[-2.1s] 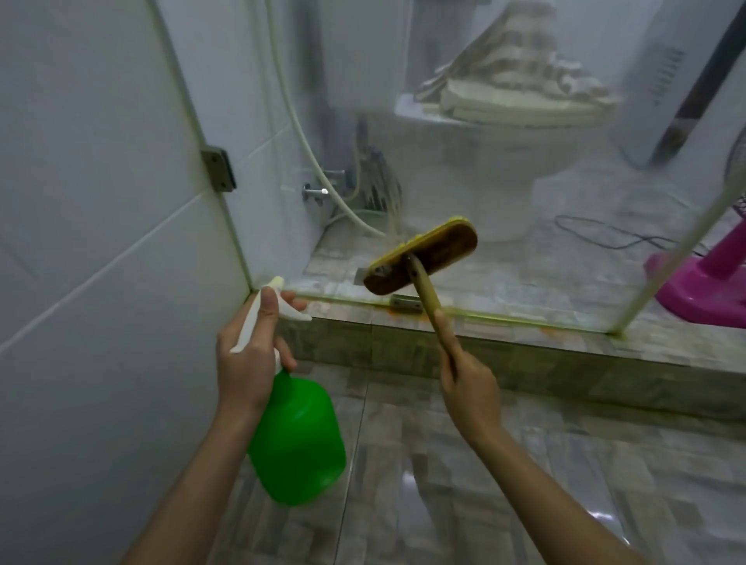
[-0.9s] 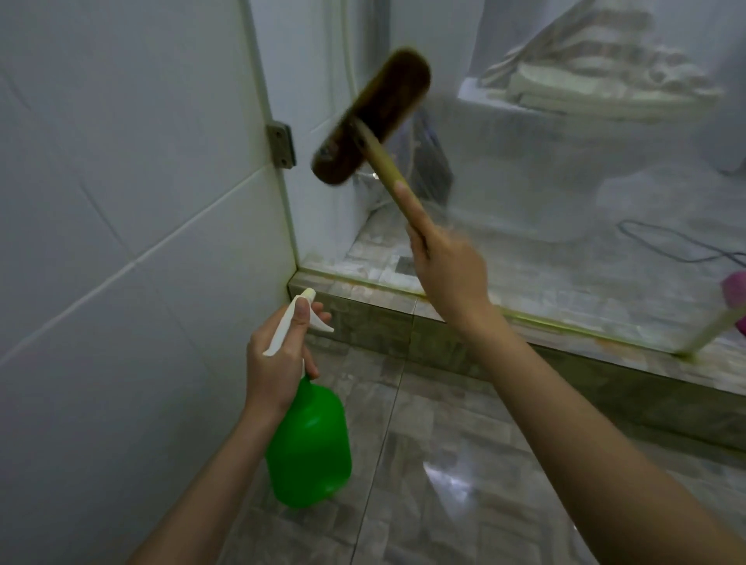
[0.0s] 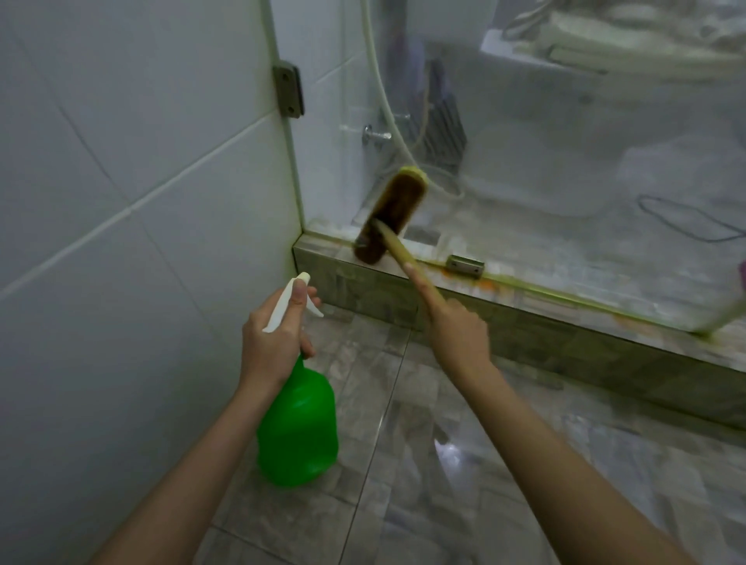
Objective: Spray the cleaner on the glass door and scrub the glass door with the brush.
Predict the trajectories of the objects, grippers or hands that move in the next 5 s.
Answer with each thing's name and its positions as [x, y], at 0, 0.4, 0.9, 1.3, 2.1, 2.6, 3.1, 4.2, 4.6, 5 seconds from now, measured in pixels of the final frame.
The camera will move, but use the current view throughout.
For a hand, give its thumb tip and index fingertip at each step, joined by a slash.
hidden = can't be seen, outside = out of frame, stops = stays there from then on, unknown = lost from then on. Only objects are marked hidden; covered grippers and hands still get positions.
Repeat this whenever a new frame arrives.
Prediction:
green spray bottle: [298, 405] [305, 388] [305, 385] [283, 383] [307, 405] [347, 394] [369, 391] [464, 416] [445, 423] [447, 418]
wooden scrub brush with yellow bristles: [390, 239] [459, 262] [451, 262] [387, 237] [401, 242] [481, 203] [549, 196] outside [649, 341] [651, 341]
left hand: [293, 278]/[315, 289] [321, 263]/[329, 311] [302, 257]/[320, 292] [272, 257]/[295, 278] [319, 271]/[339, 289] [352, 262]/[374, 284] [374, 256]/[398, 283] [497, 286]/[511, 314] [485, 300]/[487, 333] [480, 300]/[480, 339]
right hand: [438, 309]/[416, 258] [478, 342]/[480, 294] [463, 340]/[470, 290] [440, 318]/[409, 257] [444, 310]/[429, 260] [485, 282]/[500, 238] [541, 284]/[569, 239] [701, 319]/outside [622, 402]/[658, 375] [632, 377]/[617, 382]

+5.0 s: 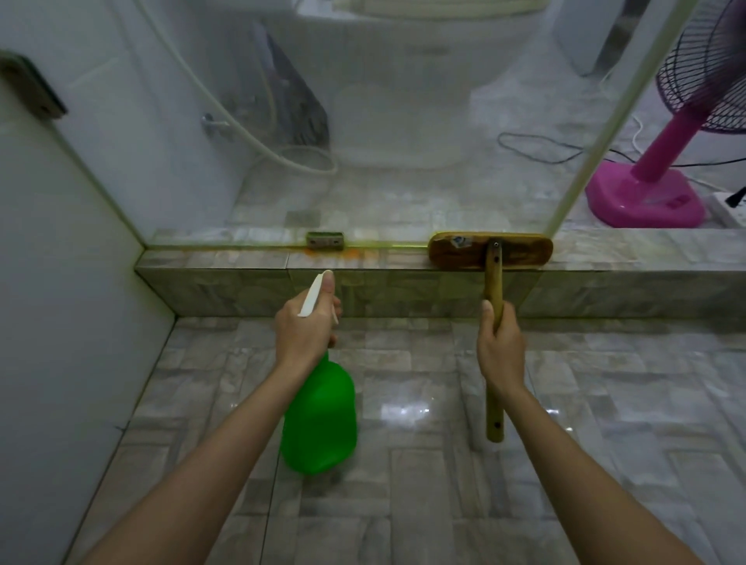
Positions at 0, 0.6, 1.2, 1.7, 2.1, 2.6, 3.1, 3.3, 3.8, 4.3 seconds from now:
green spray bottle: [321, 398] [282, 406] [285, 400] [306, 402] [281, 406] [218, 414] [233, 407] [242, 405] [170, 402] [150, 423]
wooden scrub brush with yellow bristles: [494, 266] [402, 261] [393, 264] [439, 264] [459, 262] [357, 259] [390, 260] [388, 258] [319, 258] [348, 260]
left hand: [326, 272]/[340, 310] [280, 271]/[302, 303] [284, 271]/[308, 296] [316, 280]/[337, 300] [287, 283]/[308, 298] [210, 287]/[236, 297] [240, 278]/[257, 320] [266, 274]/[277, 319] [164, 274]/[189, 284] [140, 301]/[170, 304]
right hand: [486, 303]/[479, 312] [394, 271]/[388, 304] [385, 274]/[380, 306] [429, 274]/[428, 308] [447, 271]/[441, 306] [354, 267]/[344, 302] [382, 269]/[381, 299] [381, 266]/[381, 295] [311, 263]/[308, 296] [337, 267]/[332, 302]

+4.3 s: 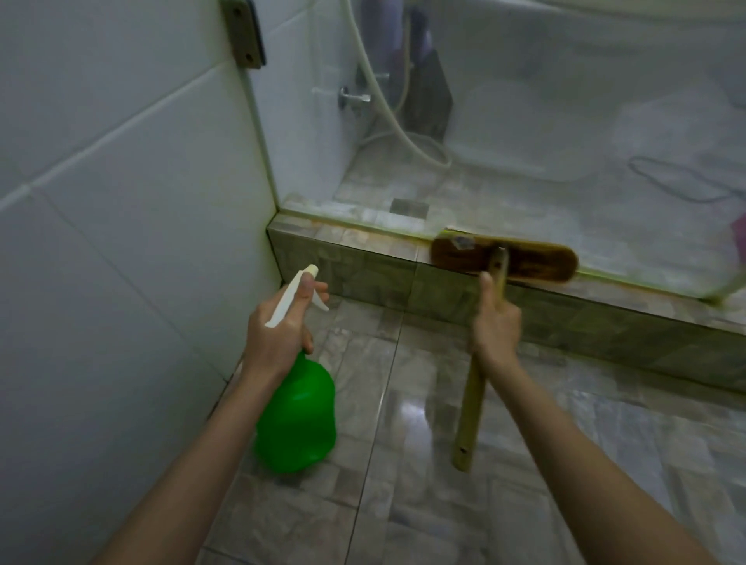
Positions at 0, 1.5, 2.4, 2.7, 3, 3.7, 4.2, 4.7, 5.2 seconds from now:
green spray bottle: [297, 396] [219, 414] [236, 419] [243, 433] [270, 432] [383, 418] [492, 393] [526, 385] [633, 265]
wooden scrub brush with yellow bristles: [499, 269] [321, 196] [303, 191] [345, 198] [392, 205] [531, 234] [660, 245] outside outside
left hand: [306, 270]/[330, 279] [208, 272]/[247, 283] [232, 266]/[266, 278] [243, 275]/[279, 289] [272, 272]/[302, 281] [381, 266]/[404, 275] [504, 244]/[537, 263] [549, 203]/[562, 238] outside/[716, 47]
right hand: [482, 274]/[470, 310] [320, 211]/[338, 225] [337, 212]/[363, 210] [378, 224]/[400, 225] [435, 226]/[460, 222] [569, 265]/[600, 265] [692, 296]/[710, 298] [739, 281]/[706, 304] outside

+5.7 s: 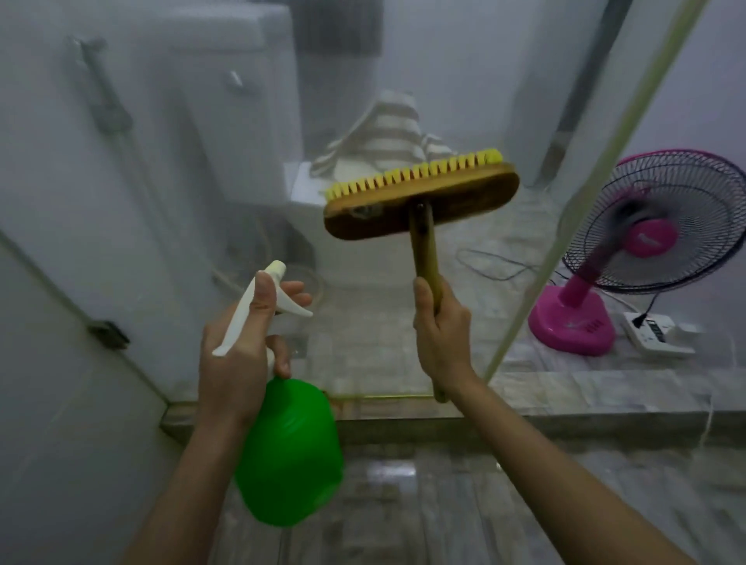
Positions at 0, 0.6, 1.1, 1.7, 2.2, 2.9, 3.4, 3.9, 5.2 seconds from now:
wooden scrub brush with yellow bristles: [422, 227] [459, 143] outside hidden hidden hidden hidden hidden hidden
left hand: [262, 273]/[303, 274] outside unknown
right hand: [421, 287]/[415, 303] [465, 196]/[459, 230] outside unknown

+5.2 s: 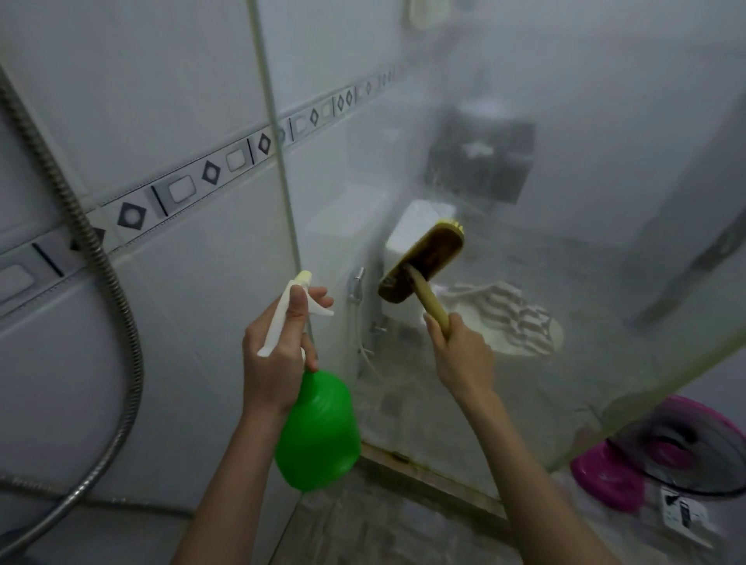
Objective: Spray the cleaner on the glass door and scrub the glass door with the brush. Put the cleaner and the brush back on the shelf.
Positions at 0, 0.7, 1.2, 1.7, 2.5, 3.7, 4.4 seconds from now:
green spray bottle: [317, 410] [423, 422] [573, 497] outside outside hidden hidden
wooden scrub brush with yellow bristles: [421, 283] [562, 57] [710, 177] [636, 323] [493, 434] hidden hidden
left hand: [291, 287]/[323, 291] [385, 286]/[412, 288] [517, 357]/[526, 349] [576, 434]/[593, 426] outside unknown
right hand: [428, 317]/[442, 337] [552, 140]/[540, 183] [690, 247]/[676, 279] [643, 371]/[640, 387] [482, 441]/[508, 466] unknown

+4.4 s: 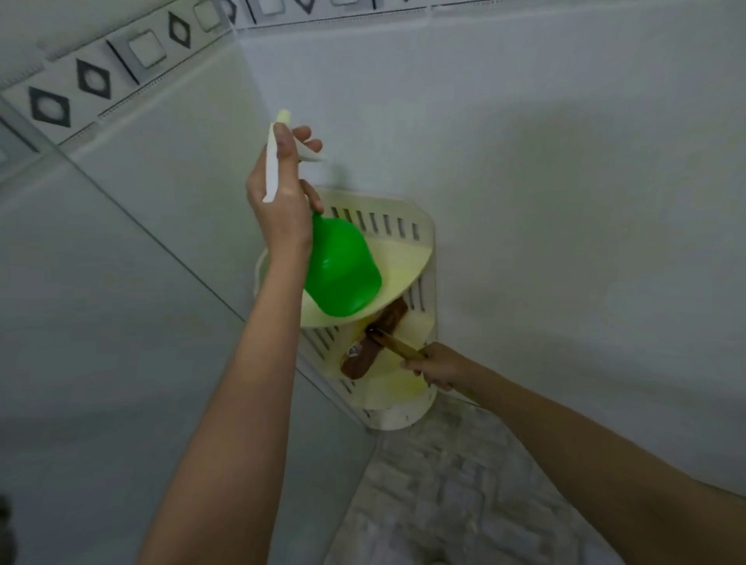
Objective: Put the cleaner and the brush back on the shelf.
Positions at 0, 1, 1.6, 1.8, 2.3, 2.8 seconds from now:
green spray bottle: [335, 250] [312, 255] [323, 227] [324, 225] [322, 225] [316, 223]
wooden scrub brush with yellow bristles: [384, 339] [368, 338] stops
left hand: [275, 135]/[308, 139] [306, 232]/[282, 216] [311, 198]/[296, 184] [314, 203]/[298, 185] [317, 216]/[293, 194] [309, 256]/[303, 239]
right hand: [399, 362]/[418, 374] [405, 350]/[396, 336] [409, 359]/[395, 338] [419, 373]/[399, 340] [415, 366]/[390, 328] [441, 356]/[441, 322]

